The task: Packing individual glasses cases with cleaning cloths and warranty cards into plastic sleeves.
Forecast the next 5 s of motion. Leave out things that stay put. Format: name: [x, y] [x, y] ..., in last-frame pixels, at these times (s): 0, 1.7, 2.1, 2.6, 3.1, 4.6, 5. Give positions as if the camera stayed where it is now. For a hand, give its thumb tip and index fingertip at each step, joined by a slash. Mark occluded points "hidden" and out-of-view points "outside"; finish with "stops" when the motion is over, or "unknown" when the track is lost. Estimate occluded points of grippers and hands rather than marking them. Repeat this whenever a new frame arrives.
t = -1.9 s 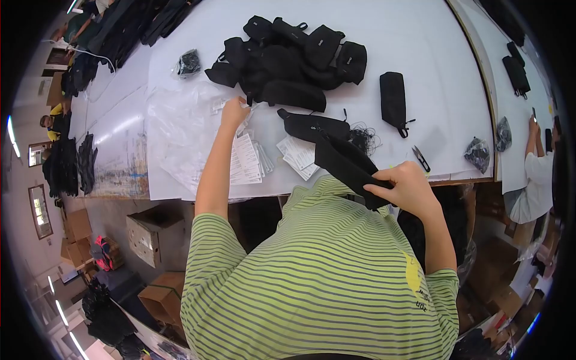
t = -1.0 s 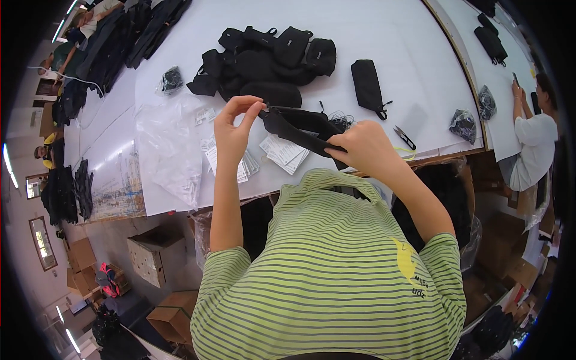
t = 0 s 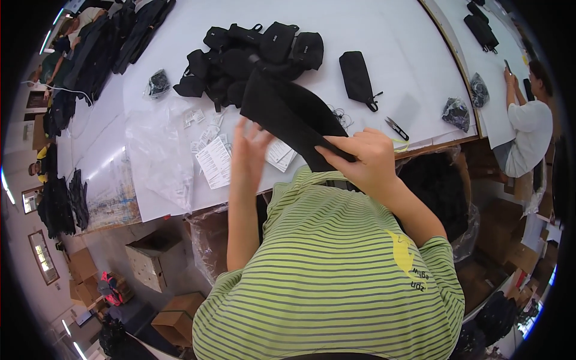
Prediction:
black zippered glasses pouch: [295, 117] [326, 115] [322, 136] [316, 147] [325, 153] [313, 184] [340, 75]
left hand: [241, 135]/[252, 110] [227, 106]/[255, 100] [290, 140]/[284, 116] [282, 126]/[284, 128] [290, 150]/[293, 128] [286, 183]/[282, 172] [181, 145]/[187, 143]
right hand: [322, 151]/[326, 141] [350, 142]/[355, 108] [358, 142]/[345, 118] [338, 168]/[327, 143] [359, 140]/[357, 126] [358, 199]/[336, 209] [368, 94]/[365, 83]

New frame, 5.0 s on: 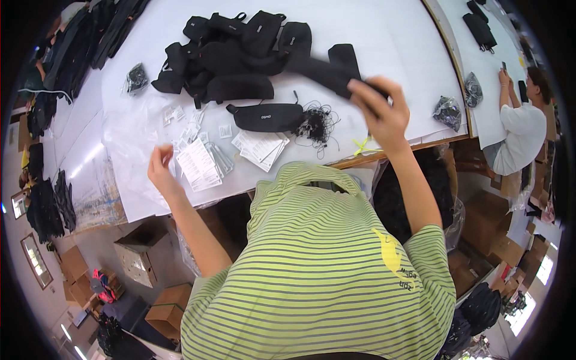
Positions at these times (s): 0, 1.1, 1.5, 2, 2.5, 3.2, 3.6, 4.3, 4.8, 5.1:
black zippered glasses pouch: [331, 76] [362, 71] stops
black zippered glasses pouch: [268, 117] [268, 117] [268, 117] [268, 117] [268, 117] [268, 117] [268, 117] [266, 114] [300, 157] [303, 155]
black and white hang tag cards: hidden [180, 159] [242, 151] [284, 162] [290, 159] [287, 167] [290, 190] [299, 164] [309, 160] [316, 157]
left hand: [160, 149]/[167, 147] [176, 164]/[167, 160] [255, 157]/[243, 145] [288, 157]/[279, 150] [292, 163]/[286, 138] [295, 166]/[295, 150] [290, 164]/[290, 160] [231, 99]/[225, 103] [293, 141]/[298, 131] [298, 143]/[296, 138]
right hand: [360, 98]/[358, 87] [345, 149]/[347, 145] [341, 146]/[343, 143] [316, 152]/[318, 147] [317, 147]/[321, 143] [310, 153]/[315, 146] [301, 167]/[303, 165] [313, 150]/[313, 152] [309, 139]/[310, 136] [316, 144]/[315, 140]

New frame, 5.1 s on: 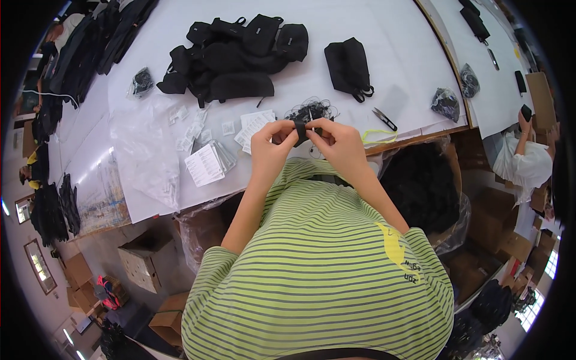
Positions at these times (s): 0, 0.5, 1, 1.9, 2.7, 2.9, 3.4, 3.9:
black zippered glasses pouch: [301, 144] hidden hidden hidden hidden [298, 161] [318, 179] [316, 169]
black and white hang tag cards: [312, 140] [324, 132] [327, 127] [319, 122] [322, 130] [329, 130] [329, 124] [364, 127]
left hand: [297, 132]/[295, 128] [285, 126]/[287, 127] [321, 148]/[320, 143] [318, 147]/[314, 147] [319, 148]/[316, 147] [306, 131]/[306, 125] [313, 175]/[325, 154] [295, 173]/[292, 159]
right hand: [313, 132]/[313, 128] [351, 132]/[354, 126] [339, 130]/[338, 139] [329, 134]/[331, 138] [324, 137]/[329, 139] [330, 139]/[334, 144] [385, 120]/[371, 139] [421, 135]/[401, 148]

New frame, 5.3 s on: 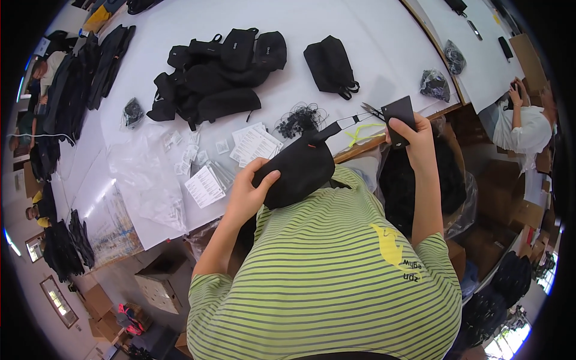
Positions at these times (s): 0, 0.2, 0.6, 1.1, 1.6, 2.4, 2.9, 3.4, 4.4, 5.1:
black zippered glasses pouch: [297, 171] [296, 164] [318, 175] [316, 172] [322, 175] [302, 144] [280, 125] [272, 114] [297, 129] [298, 129]
black and white hang tag cards: [400, 120] [397, 106] [401, 103] [383, 104] hidden hidden hidden hidden hidden hidden
left hand: [278, 173]/[275, 171] [281, 173]/[275, 167] [301, 188]/[294, 177] [300, 187]/[293, 177] [315, 172]/[316, 162] [226, 149]/[222, 141] [261, 129]/[248, 117] [270, 124]/[269, 114] [299, 142]/[298, 131] [298, 143]/[296, 139]
right hand: [388, 119]/[389, 120] [390, 106]/[391, 105] [410, 95]/[398, 98] [385, 95]/[371, 106] [328, 164]/[333, 157] [327, 151]/[334, 141] [307, 139]/[309, 131] [319, 100]/[299, 103] [325, 102]/[320, 76] [325, 97]/[324, 84]

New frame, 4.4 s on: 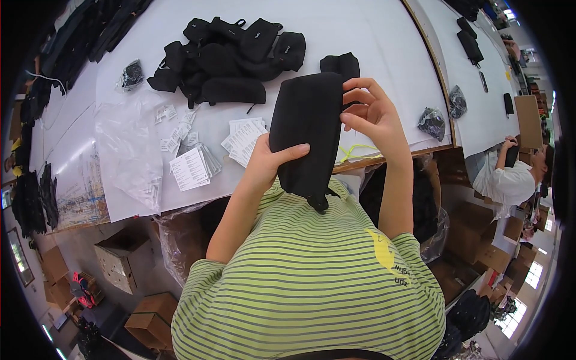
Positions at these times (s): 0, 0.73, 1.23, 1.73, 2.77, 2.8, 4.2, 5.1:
black zippered glasses pouch: [306, 133] [305, 133] [281, 120] [261, 101] [358, 67] [364, 69] [362, 81] [362, 81]
black and white hang tag cards: hidden hidden hidden hidden hidden hidden [256, 139] [273, 144]
left hand: [307, 147]/[305, 136] [303, 147]/[301, 143] [279, 126]/[283, 118] [257, 112]/[266, 103] [247, 139]/[230, 122] [248, 142]/[230, 124] [252, 144]/[244, 146] [283, 149]/[266, 136]
right hand: [344, 115]/[345, 89] [341, 110]/[343, 98] [316, 150]/[318, 145] [310, 155]/[312, 132] [372, 89]/[372, 88] [374, 90]/[374, 89] [337, 129]/[340, 130] [330, 130]/[330, 132]

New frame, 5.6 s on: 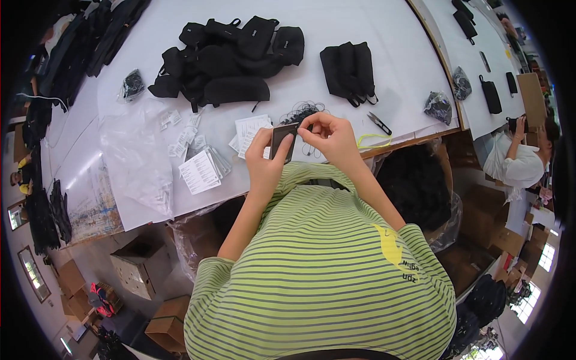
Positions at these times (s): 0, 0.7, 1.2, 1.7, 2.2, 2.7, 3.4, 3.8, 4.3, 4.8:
black zippered glasses pouch: [288, 45] [288, 45] [289, 45] [314, 127] [303, 125] [307, 146] [313, 164] [310, 165] [308, 160] [330, 143]
black and white hang tag cards: [284, 142] [287, 158] [308, 119] [346, 111] [332, 119] [314, 144] [316, 160] [314, 161] [318, 138] [352, 114]
left hand: [290, 138]/[285, 134] [287, 135]/[289, 134] [283, 64]/[274, 57] [310, 121]/[313, 118] [300, 129]/[301, 126] [303, 129]/[302, 129] [316, 142]/[314, 143] [315, 143]/[313, 144] [292, 148]/[291, 139] [312, 150]/[308, 141]
right hand: [302, 132]/[304, 130] [297, 139]/[300, 136] [317, 117]/[316, 120] [320, 119]/[321, 117] [312, 136]/[312, 131] [334, 120]/[334, 117] [325, 128]/[325, 125] [321, 132]/[321, 128] [327, 128]/[328, 128] [367, 117]/[365, 118]

